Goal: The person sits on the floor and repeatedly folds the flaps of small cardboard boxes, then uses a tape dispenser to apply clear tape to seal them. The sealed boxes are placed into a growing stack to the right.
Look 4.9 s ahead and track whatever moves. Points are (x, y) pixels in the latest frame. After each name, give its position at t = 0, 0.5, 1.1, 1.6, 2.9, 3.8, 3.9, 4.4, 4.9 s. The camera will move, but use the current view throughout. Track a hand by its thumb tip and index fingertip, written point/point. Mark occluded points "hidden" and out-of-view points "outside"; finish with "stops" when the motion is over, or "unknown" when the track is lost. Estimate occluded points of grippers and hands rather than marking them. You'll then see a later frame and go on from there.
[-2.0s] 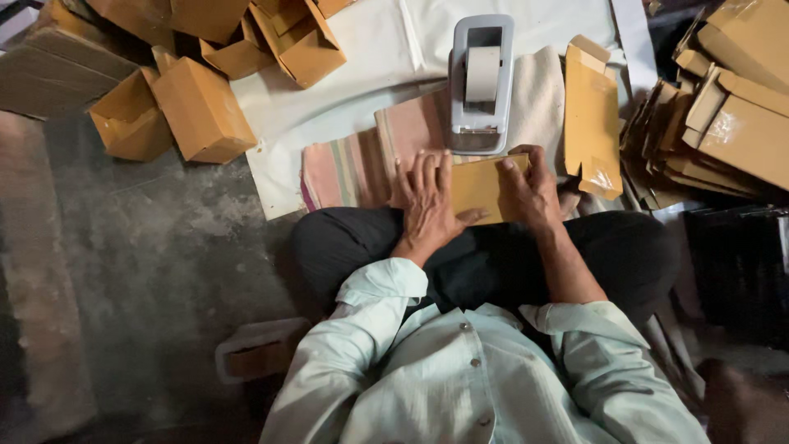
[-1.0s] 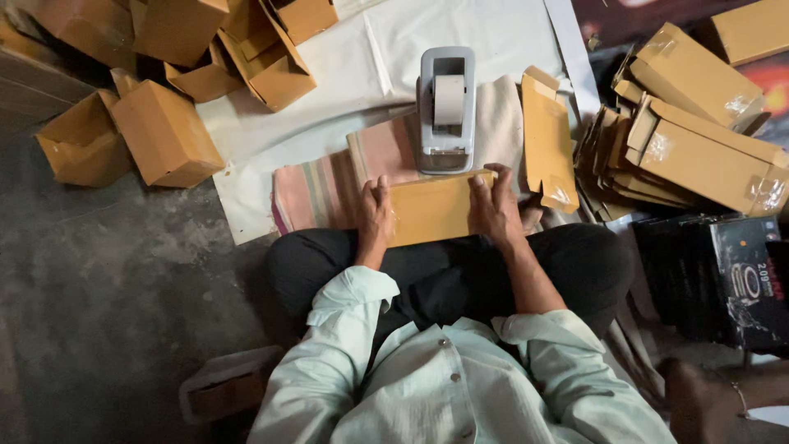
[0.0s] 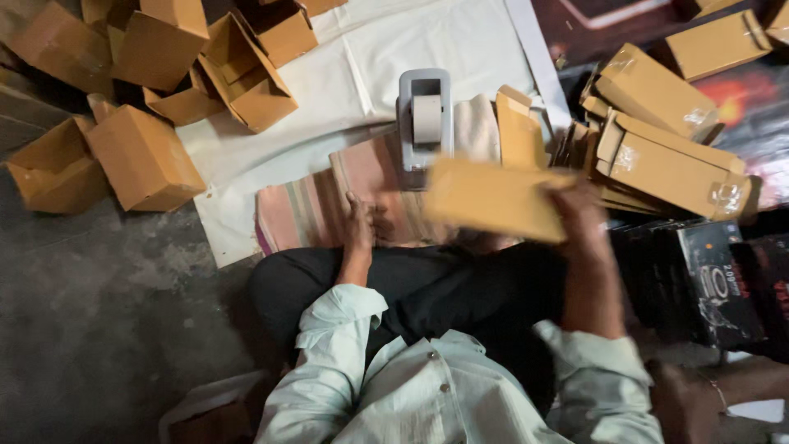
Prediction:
small brown cardboard box: (499, 199) (772, 33) outside stops
small brown cardboard box with end flaps: (519, 131) (519, 131) (497, 129) hidden (367, 367) (371, 334) (374, 328) (348, 278) (340, 261)
left hand: (352, 196)/(382, 209) (370, 196)/(387, 210) (400, 206)/(401, 218) (439, 225)/(442, 216) (396, 240)/(397, 229) (421, 242)/(408, 228) (430, 239)/(407, 222) (430, 219)/(410, 210) (429, 212)/(420, 200)
right hand: (555, 192)/(560, 179) (650, 152)/(668, 150) (524, 174)/(538, 172) (487, 282)/(519, 249) (453, 239)/(443, 222) (449, 232)/(450, 223) (450, 232)/(454, 218) (453, 210)/(463, 194) (427, 169)/(445, 170)

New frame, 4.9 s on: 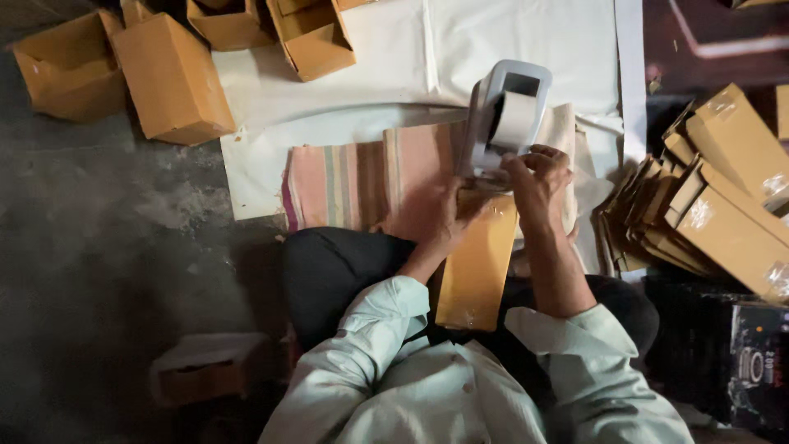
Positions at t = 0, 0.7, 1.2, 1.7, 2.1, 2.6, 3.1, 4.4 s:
small brown cardboard box with end flaps: (478, 261) (472, 266) (473, 262) (477, 272) (472, 271) (470, 274) (474, 274) (458, 278)
left hand: (481, 204)/(473, 189) (477, 195)/(473, 196) (482, 197)/(473, 190) (473, 186)/(483, 198) (489, 184)/(496, 197) (500, 192)/(493, 201) (489, 196)/(477, 201) (492, 246)/(453, 219)
right hand: (505, 162)/(519, 167) (498, 215)/(523, 214) (496, 218)/(530, 216) (498, 216)/(494, 212) (492, 230)/(496, 216) (488, 233)/(487, 222) (492, 237)/(494, 224) (462, 304)/(476, 270)

